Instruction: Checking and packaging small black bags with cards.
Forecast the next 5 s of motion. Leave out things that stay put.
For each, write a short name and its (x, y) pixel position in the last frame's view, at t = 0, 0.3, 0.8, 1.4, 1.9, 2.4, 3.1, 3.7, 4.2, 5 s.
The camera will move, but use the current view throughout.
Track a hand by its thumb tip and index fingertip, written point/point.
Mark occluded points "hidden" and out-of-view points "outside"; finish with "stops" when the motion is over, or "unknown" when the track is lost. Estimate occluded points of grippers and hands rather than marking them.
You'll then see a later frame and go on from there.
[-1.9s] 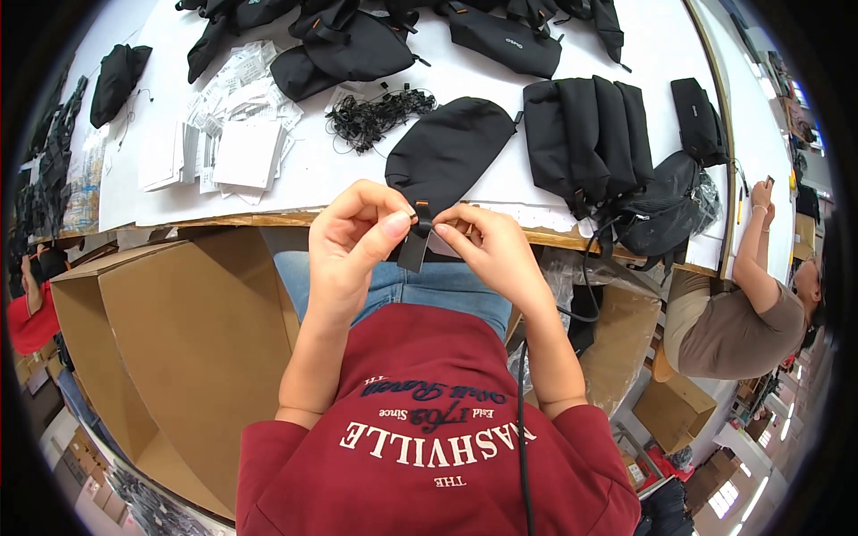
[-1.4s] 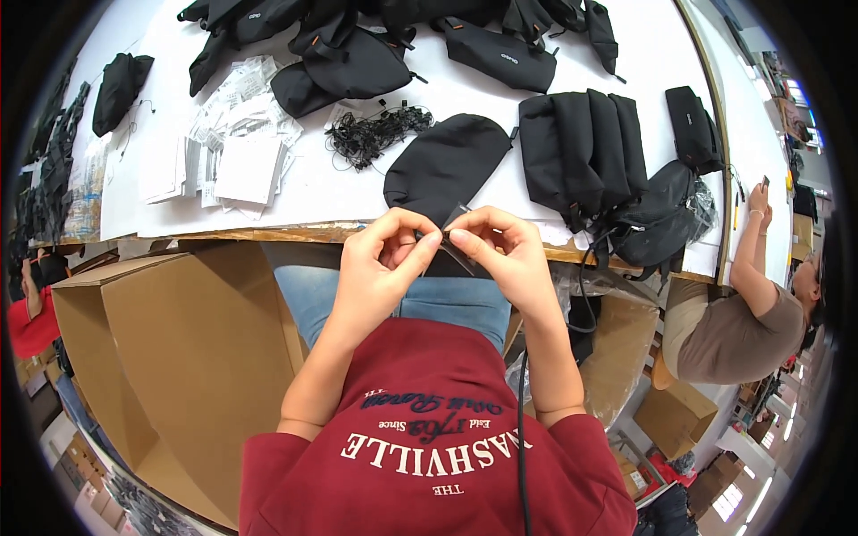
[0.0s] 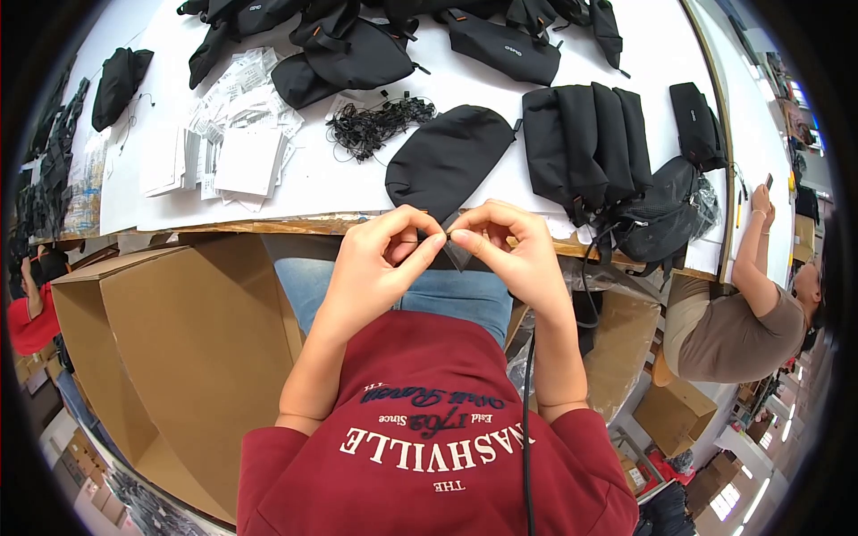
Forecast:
black zippered pouch: (446, 161) (446, 158) (451, 186) (449, 199) (444, 231) (429, 239) (410, 228) (415, 222) (349, 227) (415, 336)
black and white tag card: (457, 251) (454, 268) (518, 316) hidden hidden hidden hidden hidden (537, 278) (525, 221)
left hand: (435, 244)/(429, 240) (440, 247)/(433, 242) (496, 330)/(496, 326) (447, 249)/(473, 221) (416, 251)/(427, 239) (406, 249)/(429, 238) (399, 261)/(408, 239) (417, 242)/(414, 231) (334, 243)/(325, 236) (410, 356)/(396, 348)
right hand: (458, 239)/(457, 233) (456, 255)/(458, 247) (489, 201)/(472, 216) (486, 237)/(492, 231) (481, 238)/(486, 230) (464, 249)/(470, 243) (434, 216)/(439, 208) (468, 281)/(475, 250) (535, 275)/(511, 237) (541, 198)/(517, 226)

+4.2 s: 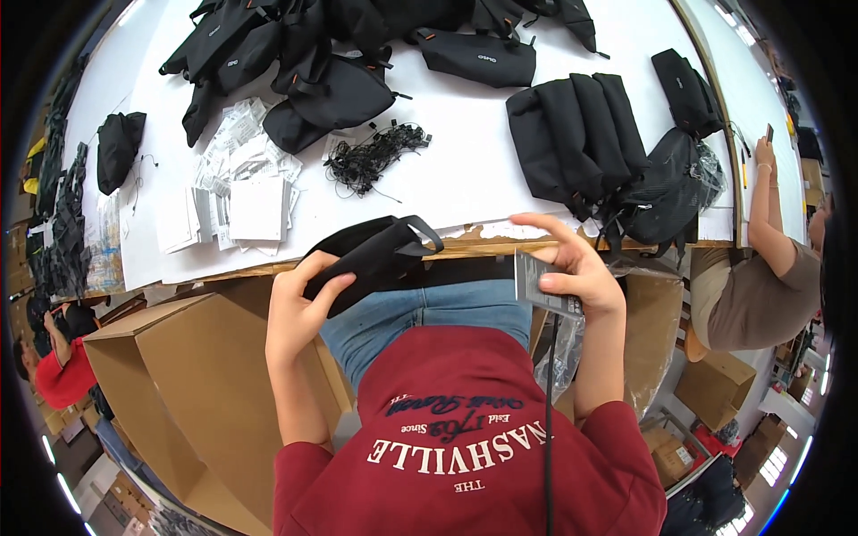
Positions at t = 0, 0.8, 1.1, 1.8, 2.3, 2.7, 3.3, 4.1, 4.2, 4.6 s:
black zippered pouch: (362, 259) (438, 352) (438, 352) (432, 349) (432, 348) (431, 349) (420, 296) (429, 296) (424, 285) (402, 249)
black and white tag card: (544, 283) (528, 228) (523, 227) (515, 217) (517, 217) (513, 211) (413, 276) (416, 267) stops
small white sachet: hidden hidden hidden hidden hidden hidden hidden (260, 145) (252, 148) (394, 215)
left hand: (350, 276)/(341, 271) (435, 371)/(422, 364) (433, 371)/(421, 365) (424, 371)/(410, 357) (426, 373)/(407, 359) (424, 374)/(408, 358) (407, 321)/(416, 308) (271, 148)/(264, 136) (260, 145)/(256, 136) (364, 211)/(362, 195)
right hand: (541, 281)/(515, 246) (540, 202)/(520, 234) (533, 206)/(519, 236) (529, 196)/(521, 230) (526, 199)/(517, 238) (520, 193)/(514, 225) (432, 289)/(458, 282) (459, 324)/(475, 316) (461, 320)/(475, 311) (453, 286)/(460, 274)

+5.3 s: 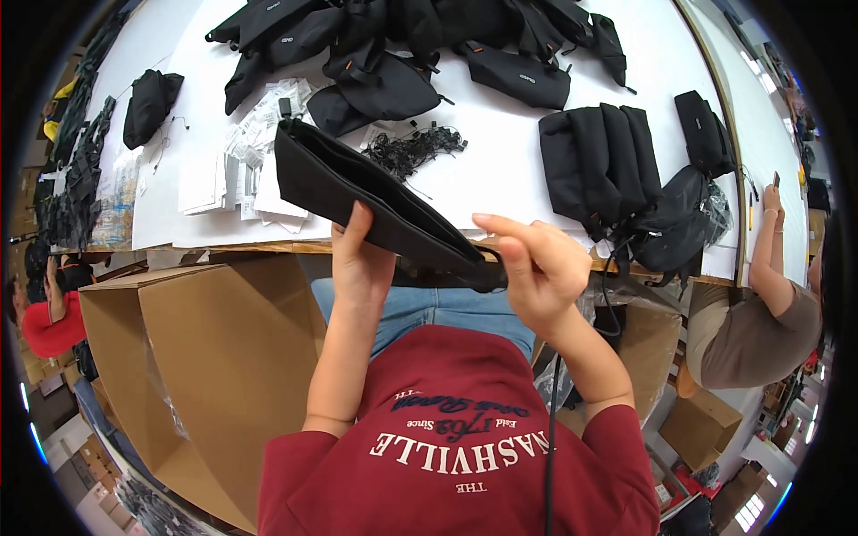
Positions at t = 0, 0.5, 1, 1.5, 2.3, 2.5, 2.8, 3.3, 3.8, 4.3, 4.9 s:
black zippered pouch: (375, 204) (421, 223) (451, 246) (453, 257) (421, 218) (411, 218) (433, 204) (452, 266) (639, 138) (647, 160) (656, 149)
left hand: (347, 209)/(360, 181) (416, 235)/(417, 209) (456, 253)/(448, 213) (450, 269)/(442, 229) (393, 198)/(412, 189) (382, 187)/(409, 182) (389, 197)/(409, 186) (398, 287)/(396, 235) (337, 225)/(325, 190) (298, 209)/(260, 187) (301, 204)/(254, 182)
right hand: (474, 245)/(472, 227) (500, 205)/(496, 192) (512, 186)/(522, 173) (541, 191)/(540, 181) (459, 300)/(465, 290) (456, 310)/(460, 298) (473, 273)/(452, 233) (515, 274)/(507, 233) (671, 202)/(686, 183) (656, 202)/(661, 179) (440, 204)/(448, 197)

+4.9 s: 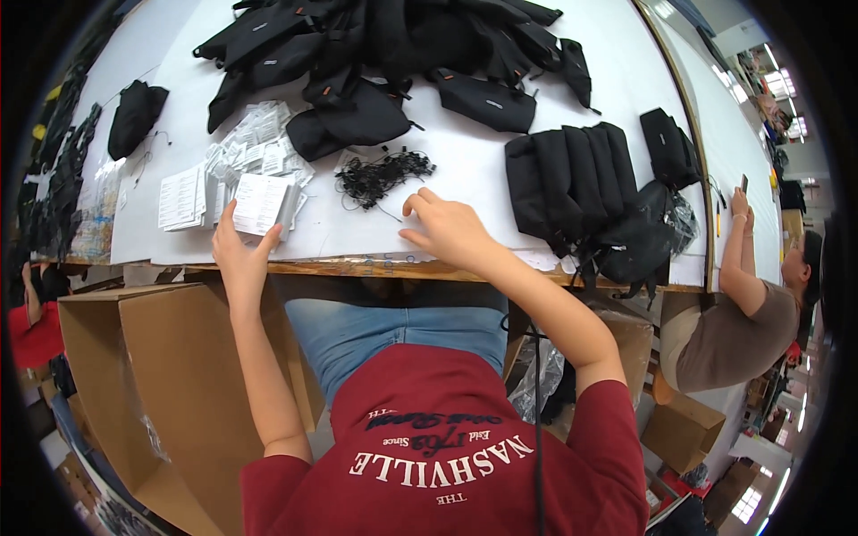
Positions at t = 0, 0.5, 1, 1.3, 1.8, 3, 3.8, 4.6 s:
black and white tag card: (259, 204) (319, 207) (355, 220) (385, 244) (385, 247) (387, 280) (425, 267) (416, 235)
black tag string: (391, 213) (425, 151) (446, 171) (448, 177) (447, 147) (412, 258) (448, 254) (425, 210)
black zippered pouch: (365, 114) (365, 114) (365, 114) (365, 114) (365, 114) (365, 114) (365, 114) (367, 144)
left hand: (278, 226)/(234, 202) (335, 246)/(288, 206) (355, 250)/(330, 202) (338, 240)/(329, 197) (379, 249)/(351, 226) (399, 280)/(403, 264) (361, 132)/(349, 125) (392, 211)/(395, 189)
right hand: (411, 227)/(418, 219) (441, 142)/(442, 148) (471, 148)/(485, 125) (464, 143)/(467, 117) (454, 153)/(449, 116) (426, 265)/(425, 238) (445, 272)/(446, 275) (432, 235)/(435, 231)

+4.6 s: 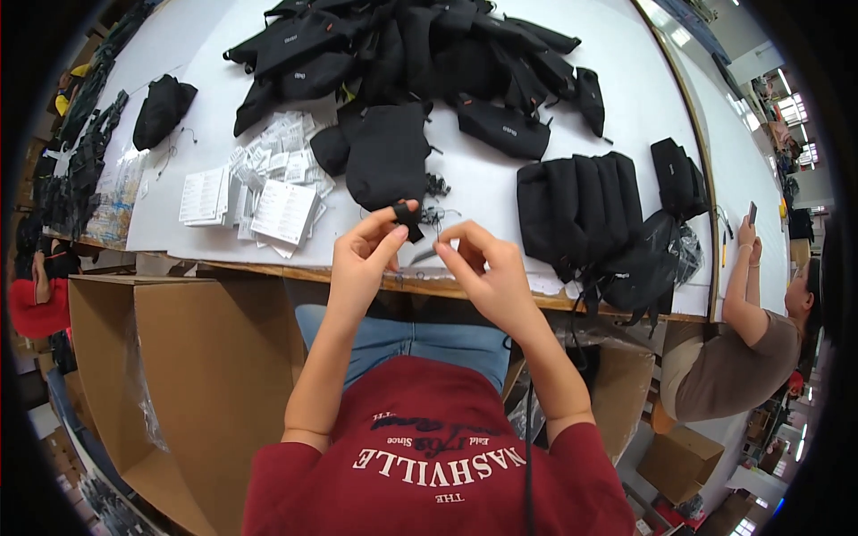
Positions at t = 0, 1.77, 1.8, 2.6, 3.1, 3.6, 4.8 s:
black and white tag card: (426, 253) (440, 304) (441, 304) (493, 326) hidden hidden (519, 304)
black tag string: (437, 230) (432, 290) (433, 290) hidden hidden hidden (458, 316)
black zippered pouch: (387, 163) (401, 225) (401, 225) (425, 252) (434, 282) (427, 300) (386, 342)
left hand: (406, 228)/(411, 208) (429, 298)/(425, 294) (428, 299)/(425, 295) (461, 362)/(471, 349) (410, 301)/(414, 296) (408, 311)/(422, 297) (378, 352)/(373, 341)
right hand: (442, 254)/(445, 250) (438, 291)/(440, 270) (438, 291)/(439, 272) (460, 254)/(454, 257) (459, 289)/(468, 284) (451, 282)/(449, 278) (545, 301)/(544, 288)

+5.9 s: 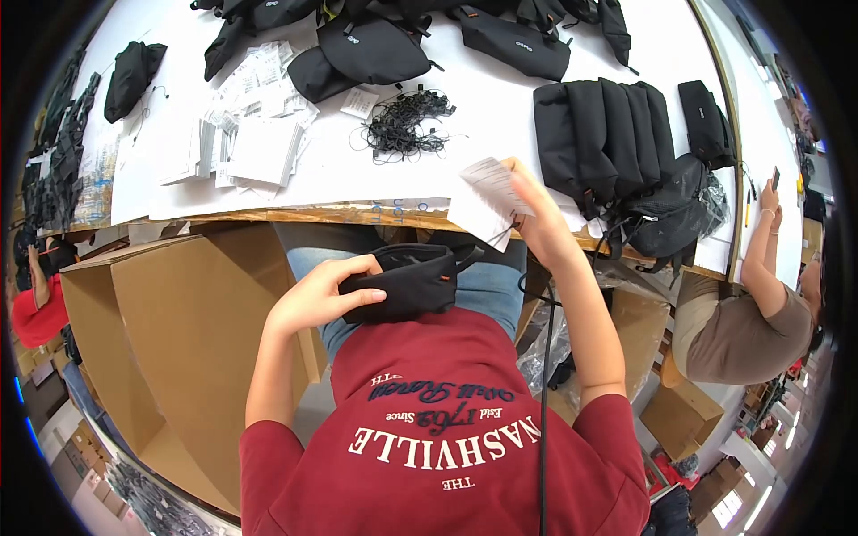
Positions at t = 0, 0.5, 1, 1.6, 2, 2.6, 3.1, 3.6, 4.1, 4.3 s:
black and white tag card: (488, 202) (513, 161) (505, 159) (409, 235) (418, 260) (417, 234) (417, 204) (394, 196) (388, 203) hidden
black zippered pouch: (399, 283) (409, 285) (407, 288) (410, 254) (419, 287) (420, 251) (389, 184) (369, 195) (366, 201) (363, 205)
small white sachet: hidden hidden hidden hidden hidden (251, 76) (417, 179) hidden hidden hidden
left hand: (385, 296)/(374, 286) (399, 300)/(386, 291) (399, 307)/(384, 298) (402, 283)/(403, 267) (382, 233)/(382, 223) (264, 81)/(260, 78) (354, 186)/(309, 137) (341, 203)/(378, 177) (349, 219)/(380, 178) (351, 221)/(383, 181)
right hand: (504, 182)/(493, 182) (515, 154)/(498, 161) (518, 146)/(502, 175) (433, 247)/(441, 239) (437, 301)/(451, 286) (457, 272)/(465, 259) (438, 228)/(450, 214) (422, 241)/(427, 192) (418, 243)/(412, 196) (415, 244)/(403, 203)

